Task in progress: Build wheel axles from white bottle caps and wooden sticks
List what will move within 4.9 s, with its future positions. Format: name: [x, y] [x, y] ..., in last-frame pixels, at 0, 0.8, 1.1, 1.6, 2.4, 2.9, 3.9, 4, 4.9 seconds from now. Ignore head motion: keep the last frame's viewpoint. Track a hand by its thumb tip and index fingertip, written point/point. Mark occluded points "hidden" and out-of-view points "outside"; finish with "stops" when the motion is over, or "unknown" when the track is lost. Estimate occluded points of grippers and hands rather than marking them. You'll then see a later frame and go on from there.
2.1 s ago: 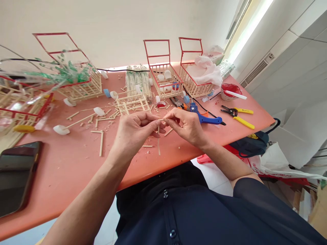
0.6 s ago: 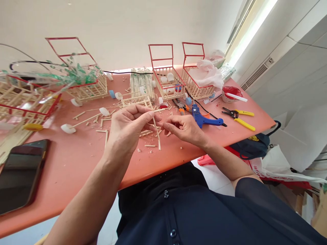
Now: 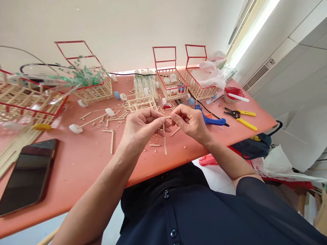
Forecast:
bent wooden stick assembly: [165, 134] [141, 145] [147, 150] [145, 144] [138, 129] [147, 134] [148, 135] [148, 135] [145, 134]
left hand: [167, 119]/[165, 120] [142, 127]/[138, 130] [148, 133]/[145, 136] [146, 128]/[142, 130] [139, 115]/[133, 116] [149, 118]/[145, 121] [152, 122]/[149, 123] [152, 122]/[149, 123] [148, 119]/[146, 121]
right hand: [168, 116]/[172, 121] [200, 103]/[196, 106] [211, 123]/[210, 115] [213, 120]/[207, 113] [211, 117]/[205, 109] [202, 117]/[198, 105] [151, 121]/[155, 127] [151, 120]/[155, 127] [148, 118]/[151, 124]

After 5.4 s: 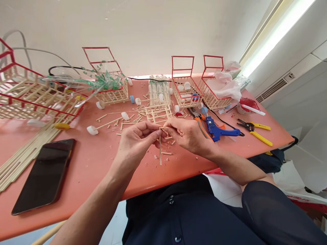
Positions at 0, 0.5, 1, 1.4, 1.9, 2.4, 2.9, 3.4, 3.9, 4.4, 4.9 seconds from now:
left hand: [166, 132]/[163, 131] [167, 131]/[161, 131] [167, 131]/[161, 131] [167, 131]/[162, 130] [166, 129]/[162, 132] [168, 131]/[162, 132] [170, 131]/[161, 131] [168, 131]/[164, 133] [171, 134]/[167, 136] stops

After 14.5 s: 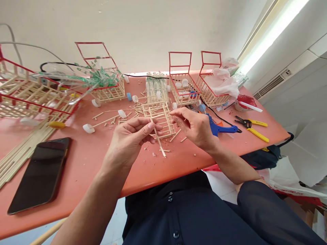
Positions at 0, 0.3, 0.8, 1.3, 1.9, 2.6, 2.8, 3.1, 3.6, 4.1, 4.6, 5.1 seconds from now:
bent wooden stick assembly: [156, 133] [154, 133] [159, 139] [158, 138] [153, 124] stops
blue hot glue gun: [214, 127] [214, 127] [214, 127] [214, 125] [225, 72] [194, 96] [193, 97] stops
left hand: [160, 123]/[155, 123] [157, 122]/[152, 121] [163, 126]/[156, 126] [162, 126]/[155, 120] [156, 117]/[150, 112] [154, 115]/[148, 110] [154, 116]/[148, 111] [154, 116]/[148, 111] stops
right hand: [173, 118]/[169, 116] [197, 109]/[193, 109] [224, 131]/[220, 125] [224, 129]/[221, 119] [219, 87]/[210, 93] [196, 109]/[191, 118] [194, 109]/[191, 117] stops

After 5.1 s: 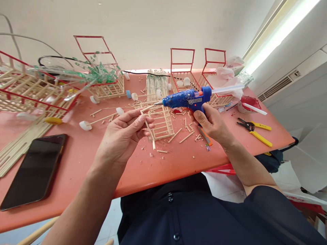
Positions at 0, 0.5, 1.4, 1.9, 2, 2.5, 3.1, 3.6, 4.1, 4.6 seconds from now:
bent wooden stick assembly: [148, 125] [148, 125] [150, 129] [140, 127] [141, 128] [137, 128] [125, 136] [98, 141] [81, 151] [79, 158]
blue hot glue gun: [192, 99] [192, 99] [191, 101] [210, 117] [213, 122] [215, 126] stops
left hand: [150, 116]/[144, 113] [151, 116]/[145, 113] [154, 120]/[151, 114] [144, 119]/[140, 109] [146, 120]/[142, 110] [142, 117]/[137, 108] [129, 125]/[123, 118] [101, 128]/[93, 123] [83, 138]/[75, 134] [82, 144]/[73, 141]
right hand: [193, 112]/[194, 118] [194, 111]/[195, 118] [190, 114]/[191, 115] [219, 120]/[212, 109] [221, 126]/[217, 117] [222, 131]/[219, 117] [165, 150]/[167, 152] [170, 144]/[168, 147] [134, 165]/[137, 168] [116, 144]/[120, 147]

